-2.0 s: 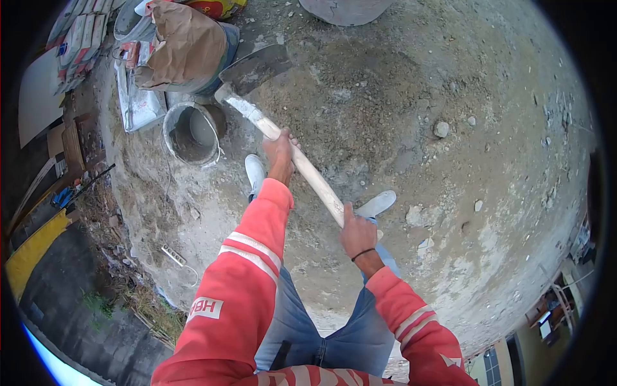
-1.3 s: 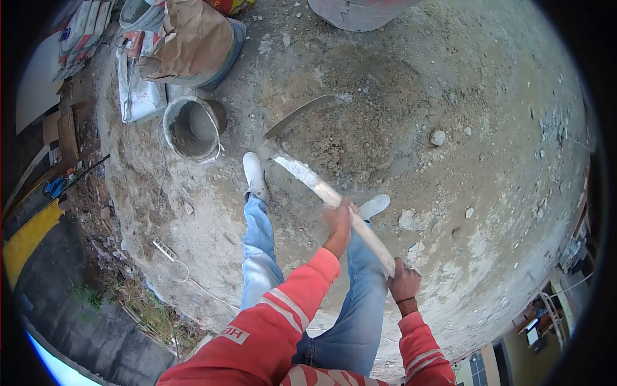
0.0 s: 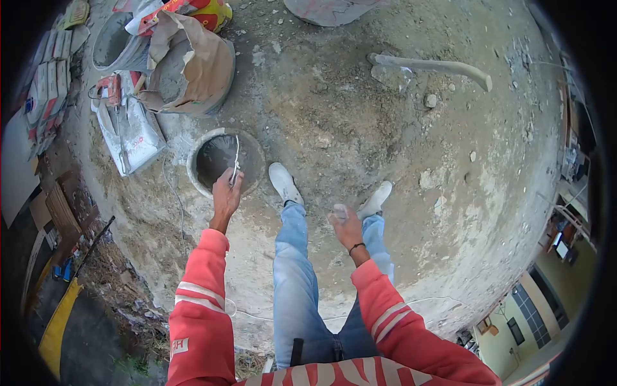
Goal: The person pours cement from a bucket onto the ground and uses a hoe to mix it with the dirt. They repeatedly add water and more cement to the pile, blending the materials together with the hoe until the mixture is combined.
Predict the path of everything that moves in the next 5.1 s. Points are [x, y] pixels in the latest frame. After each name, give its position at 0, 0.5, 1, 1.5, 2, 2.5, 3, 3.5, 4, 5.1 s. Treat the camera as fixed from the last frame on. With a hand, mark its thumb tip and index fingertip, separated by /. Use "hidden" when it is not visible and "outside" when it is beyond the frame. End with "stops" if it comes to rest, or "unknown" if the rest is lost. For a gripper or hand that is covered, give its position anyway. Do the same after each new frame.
hoe with wooden handle: [424, 66] [424, 66] [424, 66] [424, 66] [424, 66] [424, 66] [424, 66] [424, 66] [424, 66] [389, 96]
small cement-stained white bucket: [225, 163] [381, 219] [408, 194] [368, 205] [377, 189] [360, 211] [356, 195] [380, 193] [377, 197] [189, 162]
left hand: [239, 173]/[238, 177] [415, 252]/[403, 259] [440, 216]/[428, 219] [403, 226]/[390, 225] [410, 205]/[398, 207] [394, 225]/[383, 225] [378, 204]/[364, 210] [373, 200]/[368, 207] [379, 208]/[374, 222] [200, 207]/[184, 200]
right hand: [329, 215]/[337, 207] [405, 231]/[406, 227] [421, 220]/[424, 217] [383, 231]/[380, 230] [389, 220]/[391, 218] [379, 237]/[379, 234] [371, 227]/[373, 223] [389, 222]/[390, 218] [396, 230]/[400, 222] [390, 152]/[394, 156]

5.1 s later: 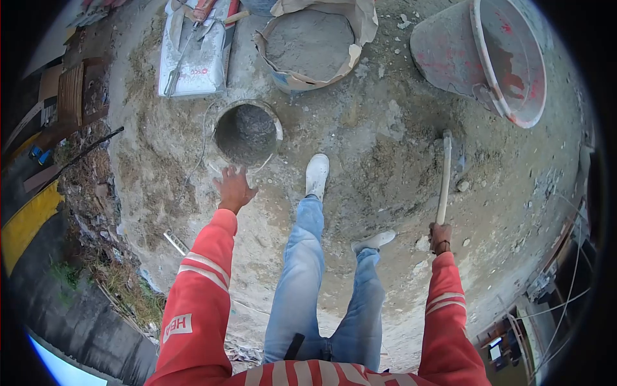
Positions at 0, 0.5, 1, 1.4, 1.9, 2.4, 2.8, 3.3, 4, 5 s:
hoe with wooden handle: [446, 176] [415, 148] [391, 220] [399, 161] [398, 231] [389, 157] [369, 219] [338, 184] [380, 208] [369, 219]
left hand: [256, 186]/[241, 169] [449, 182]/[436, 172] [413, 237]/[408, 233] [441, 201]/[437, 198] [415, 241]/[411, 242] [449, 196]/[444, 195] [380, 231]/[374, 228] [361, 191]/[354, 188] [441, 231]/[435, 230] [420, 226]/[417, 226]
right hand: [431, 223]/[432, 228] [390, 260]/[399, 254] [401, 298]/[404, 292] [401, 266]/[408, 254] [406, 316]/[405, 309] [402, 270]/[410, 258] [372, 294]/[373, 289] [365, 263]/[371, 256] [400, 281]/[405, 274] [396, 283]/[402, 274]

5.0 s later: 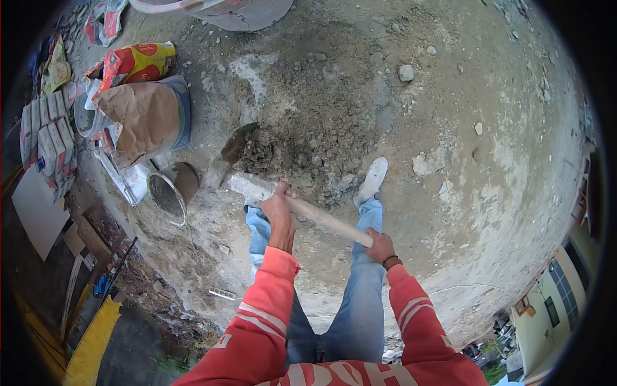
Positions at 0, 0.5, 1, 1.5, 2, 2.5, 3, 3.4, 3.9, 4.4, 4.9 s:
hoe with wooden handle: [280, 198] [312, 206] [328, 217] [269, 124] [299, 199] [321, 176] [245, 172] [148, 249] [109, 148] [123, 146] [63, 176]
left hand: [283, 180]/[281, 182] [323, 213]/[319, 216] [330, 201]/[329, 204] [289, 123]/[285, 126] [312, 210]/[306, 209] [324, 185]/[319, 182] [273, 174]/[269, 177] [141, 249]/[144, 253] [110, 140]/[113, 143] [133, 135]/[137, 140] [90, 149]/[94, 151]
right hand: [363, 245]/[367, 231] [312, 271]/[318, 270] [394, 289]/[395, 274] [325, 216]/[330, 204] [316, 274]/[322, 271] [318, 242]/[320, 241] [361, 277]/[368, 256] [316, 317]/[312, 302] [148, 203]/[152, 189] [129, 212]/[138, 199] [38, 252]/[46, 239]

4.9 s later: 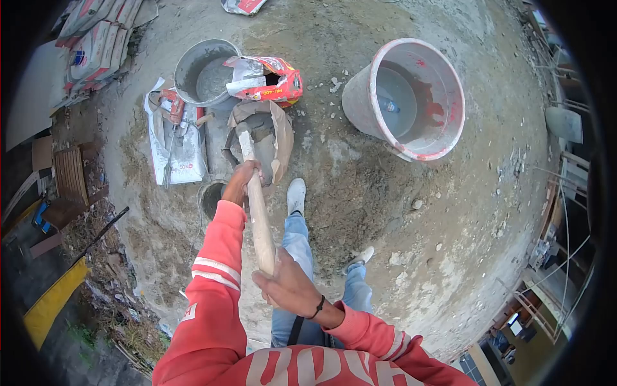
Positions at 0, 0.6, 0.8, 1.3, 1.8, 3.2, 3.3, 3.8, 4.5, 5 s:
hoe with wooden handle: [254, 183] [289, 238] [317, 238] [330, 239] [330, 212] [317, 270] [325, 255] [368, 243] [352, 240] [347, 254]
small cement-stained white bucket: [214, 200] [214, 200] [214, 200] [214, 200] [214, 200] [214, 200] [214, 200] [214, 200] [227, 221] [323, 181]
left hand: [259, 162]/[257, 165] [342, 238]/[341, 240] [353, 233]/[352, 236] [369, 253]/[368, 252] [380, 247]/[380, 243] [342, 283]/[337, 278] [351, 275]/[348, 270] [269, 240]/[272, 242] [221, 248]/[217, 246] [269, 216]/[255, 196]
right hand: [255, 274]/[267, 260] [387, 384]/[384, 359] [385, 346]/[387, 332] [373, 293]/[375, 287] [359, 288]/[364, 280] [324, 323]/[325, 319] [328, 316]/[331, 312] [362, 296]/[363, 295] [344, 267]/[353, 260] [399, 206]/[386, 210]

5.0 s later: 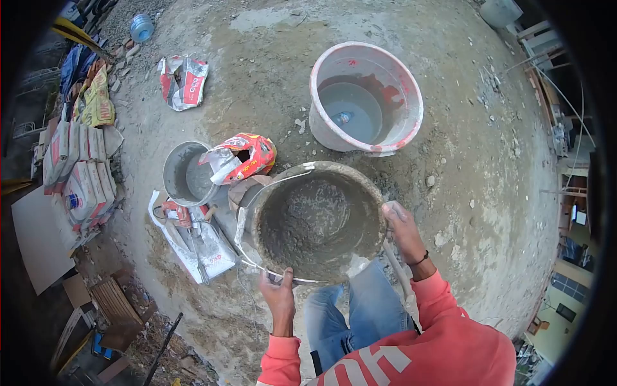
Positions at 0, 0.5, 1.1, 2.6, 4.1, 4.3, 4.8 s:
small cement-stained white bucket: [318, 222] [374, 77] [361, 105] [386, 243] [372, 285] [373, 286] [375, 292]
left hand: [290, 271]/[273, 261] [369, 74]/[364, 78] [335, 97]/[333, 99] [423, 271]/[418, 270] [392, 303]/[391, 296] [394, 303]/[393, 296] [398, 292]/[399, 287]
right hand: [386, 207]/[380, 215] [403, 84]/[404, 92] [360, 98]/[364, 101] [395, 283]/[393, 282] [378, 305]/[374, 304] [379, 306]/[376, 306] [381, 307]/[379, 307]

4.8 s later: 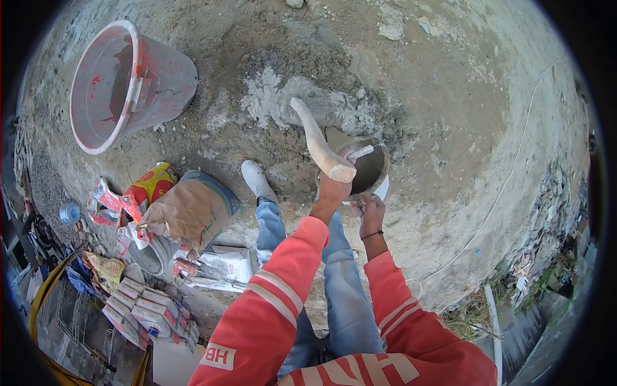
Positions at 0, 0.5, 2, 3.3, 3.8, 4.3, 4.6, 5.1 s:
hoe with wooden handle: [314, 135] [314, 135] [283, 145] [297, 80] [296, 43] [260, 77] [245, 99] [307, 121]
small cement-stained white bucket: [359, 170] [367, 180] [223, 152] stops
left hand: [352, 161]/[348, 150] [332, 161]/[330, 152] [272, 168]/[264, 162] [318, 85]/[317, 88] [312, 49]/[311, 51] [283, 82]/[278, 85] [262, 99]/[248, 107] [329, 114]/[325, 122]
right hand: [362, 195]/[364, 194] [355, 204]/[364, 198] [312, 205]/[321, 196] [374, 131]/[370, 106] [353, 88]/[353, 72] [340, 133]/[337, 112] [301, 143]/[301, 132] [418, 148]/[406, 130]

